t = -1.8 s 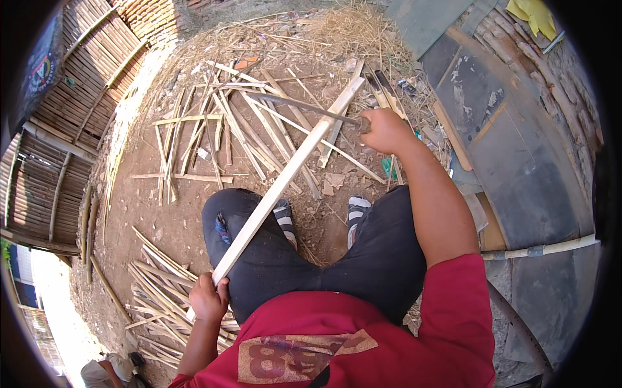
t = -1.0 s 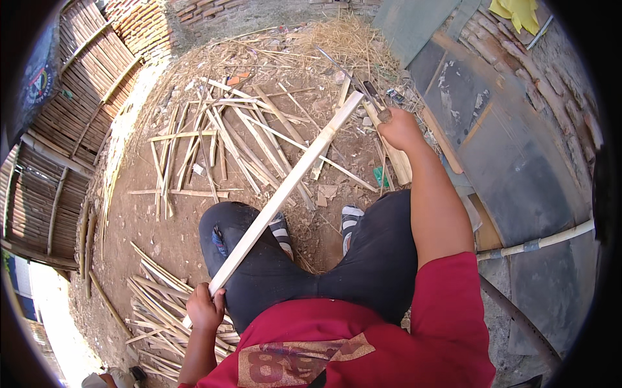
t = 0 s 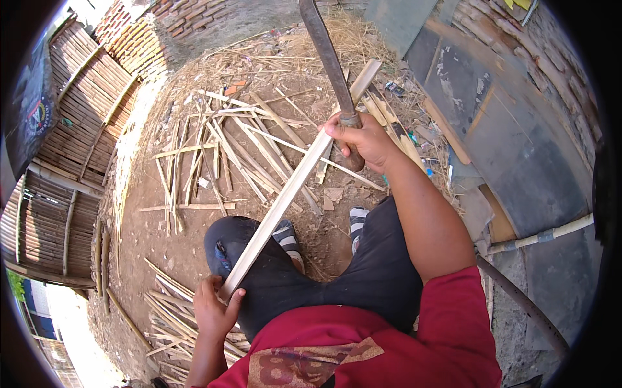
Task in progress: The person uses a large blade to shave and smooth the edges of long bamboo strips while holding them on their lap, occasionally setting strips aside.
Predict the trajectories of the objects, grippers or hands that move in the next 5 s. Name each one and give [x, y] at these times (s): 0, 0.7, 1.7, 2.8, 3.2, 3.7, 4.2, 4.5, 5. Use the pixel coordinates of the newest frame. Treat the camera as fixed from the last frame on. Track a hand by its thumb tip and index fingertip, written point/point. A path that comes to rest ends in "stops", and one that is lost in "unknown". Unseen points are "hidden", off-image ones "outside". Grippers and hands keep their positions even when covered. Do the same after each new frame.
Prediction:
long pale bamboo strip: [296, 181] [284, 192] [269, 182] [278, 183] [281, 177] [269, 186] [279, 184] [278, 180] [277, 193]
machete with wooden handle: [337, 80] [280, 152] [277, 170] [268, 174] [278, 141] [263, 173] [263, 205] [273, 170] [263, 222]
left hand: [241, 290]/[217, 282] [235, 303]/[225, 306] [238, 301]/[228, 309] [239, 303]/[228, 309] [236, 303]/[230, 311] [227, 304]/[226, 316] [231, 304]/[228, 315] [241, 303]/[231, 312] [240, 305]/[227, 313]
right hand: [326, 128]/[326, 129] [325, 168]/[329, 150] [325, 181]/[318, 171] [311, 192]/[312, 172] [319, 168]/[329, 147] [314, 182]/[311, 166] [307, 209]/[307, 185] [320, 185]/[326, 167] [310, 192]/[304, 180]

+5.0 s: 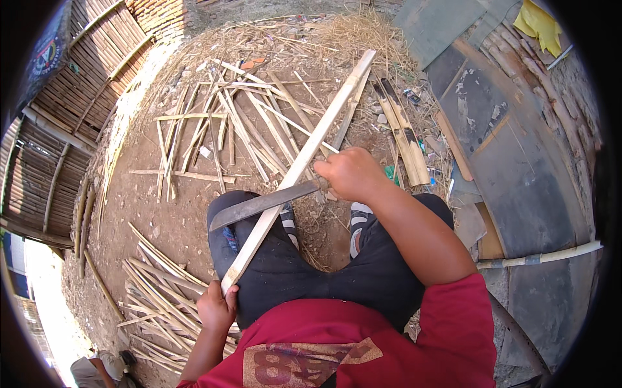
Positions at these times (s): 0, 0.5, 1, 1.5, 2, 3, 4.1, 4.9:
long pale bamboo strip: [296, 172] [298, 167] [295, 165] [296, 162] [304, 162] [307, 158] [310, 160] [310, 170]
machete with wooden handle: [280, 198] [317, 133] [311, 133] [295, 159] [296, 185] [377, 75] [311, 164] [323, 147]
right hand: [335, 177]/[331, 164] [360, 153]/[360, 139] [356, 156]/[356, 141] [345, 160]/[342, 149] [347, 161]/[349, 153] [399, 119]/[405, 110] [371, 152]/[363, 131] [376, 157]/[373, 142]

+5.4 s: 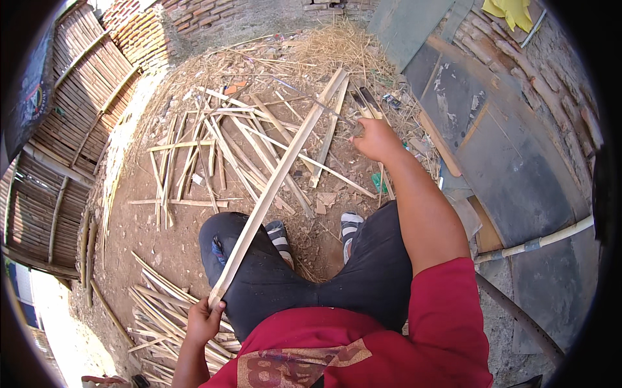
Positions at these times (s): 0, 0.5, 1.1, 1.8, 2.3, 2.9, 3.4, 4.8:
long pale bamboo strip: [275, 182] [280, 189] [278, 188] [287, 190] [288, 185] [289, 186] [285, 178] [272, 191]
machete with wooden handle: [326, 108] [295, 144] [309, 122] [321, 112] [329, 109] [341, 114] [314, 112] [270, 177]
right hand: [350, 141]/[352, 128] [337, 160]/[339, 146] [343, 151]/[344, 140] [351, 149]/[356, 128] [358, 147]/[367, 129] [368, 157]/[370, 141] [344, 160]/[348, 139] [317, 194]/[314, 183]

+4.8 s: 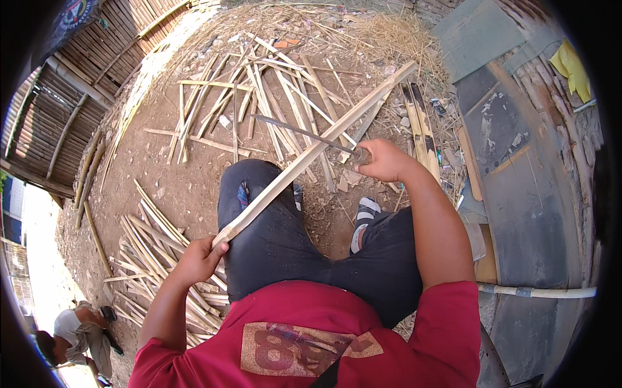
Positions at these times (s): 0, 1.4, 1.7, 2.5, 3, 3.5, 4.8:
long pale bamboo strip: [313, 152] [307, 151] [307, 147] [307, 151] [308, 157] [307, 154] [310, 168]
machete with wooden handle: [316, 137] [301, 151] [313, 133] [306, 143] [326, 130] [308, 148] [349, 94]
left hand: [228, 246]/[221, 250] [235, 249]/[214, 250] [237, 248]/[219, 247] [229, 253]/[218, 254] [231, 254]/[218, 252] [235, 260]/[226, 260] [249, 302]/[250, 297]
right hand: [359, 170]/[358, 158] [345, 173]/[350, 153] [352, 156]/[354, 140] [352, 167]/[355, 149] [361, 163]/[362, 145] [355, 169]/[357, 151] [332, 140]/[336, 141]

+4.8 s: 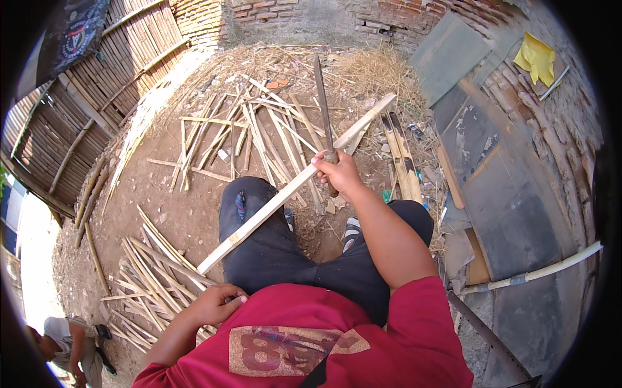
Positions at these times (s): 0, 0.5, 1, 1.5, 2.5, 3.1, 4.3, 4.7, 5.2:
long pale bamboo strip: [296, 183] [294, 177] [290, 160] [309, 173] [323, 163] [309, 155] [304, 173] [299, 173] [298, 174]
machete with wooden handle: [326, 121] [309, 112] [288, 96] [335, 106] [348, 104] [317, 109] [326, 146] [295, 176] [307, 159]
left hand: [244, 301]/[246, 297] [237, 297]/[236, 290] [227, 311]/[227, 308] [224, 309]/[225, 314] [243, 246]/[219, 220] [233, 246]/[222, 242] [240, 243]/[222, 247] stops
right hand: [313, 160]/[317, 161] [301, 157]/[305, 156] [294, 141]/[299, 139] [326, 145]/[329, 144] [334, 144]/[336, 146] [315, 152]/[317, 150] [340, 180]/[345, 170] [329, 191]/[331, 175] [337, 184]/[334, 171]

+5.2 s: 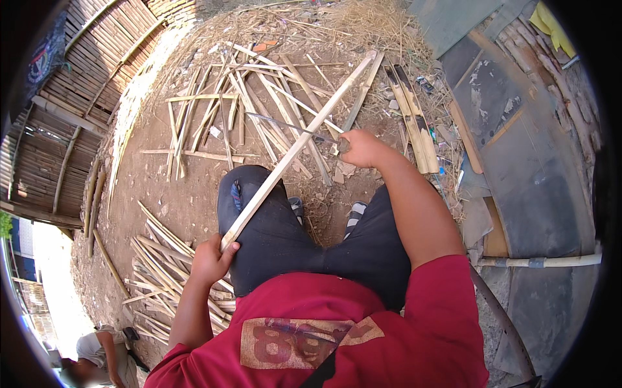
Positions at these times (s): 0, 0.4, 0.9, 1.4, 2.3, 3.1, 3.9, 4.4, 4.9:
long pale bamboo strip: [294, 150] [285, 146] [286, 150] [290, 152] [287, 151] [282, 153] [289, 151] [280, 156] [285, 159]
machete with wooden handle: [303, 131] [292, 137] [279, 165] [340, 91] [322, 88] [319, 97] [332, 90] [289, 134] [287, 148]
left hand: [238, 246]/[222, 250] [235, 250]/[220, 254] [231, 256]/[216, 260] [229, 256]/[213, 260] [224, 261]/[209, 267] [221, 262]/[207, 269] [216, 261]/[208, 268] [215, 265]/[213, 270] [216, 263]/[213, 267]
right hand: [342, 158]/[336, 141] [337, 161]/[328, 149] [334, 158]/[330, 145] [357, 139]/[353, 126] [346, 133]/[351, 127] [357, 138]/[353, 129] [363, 132]/[361, 120] [342, 149]/[341, 136] [343, 158]/[338, 146]

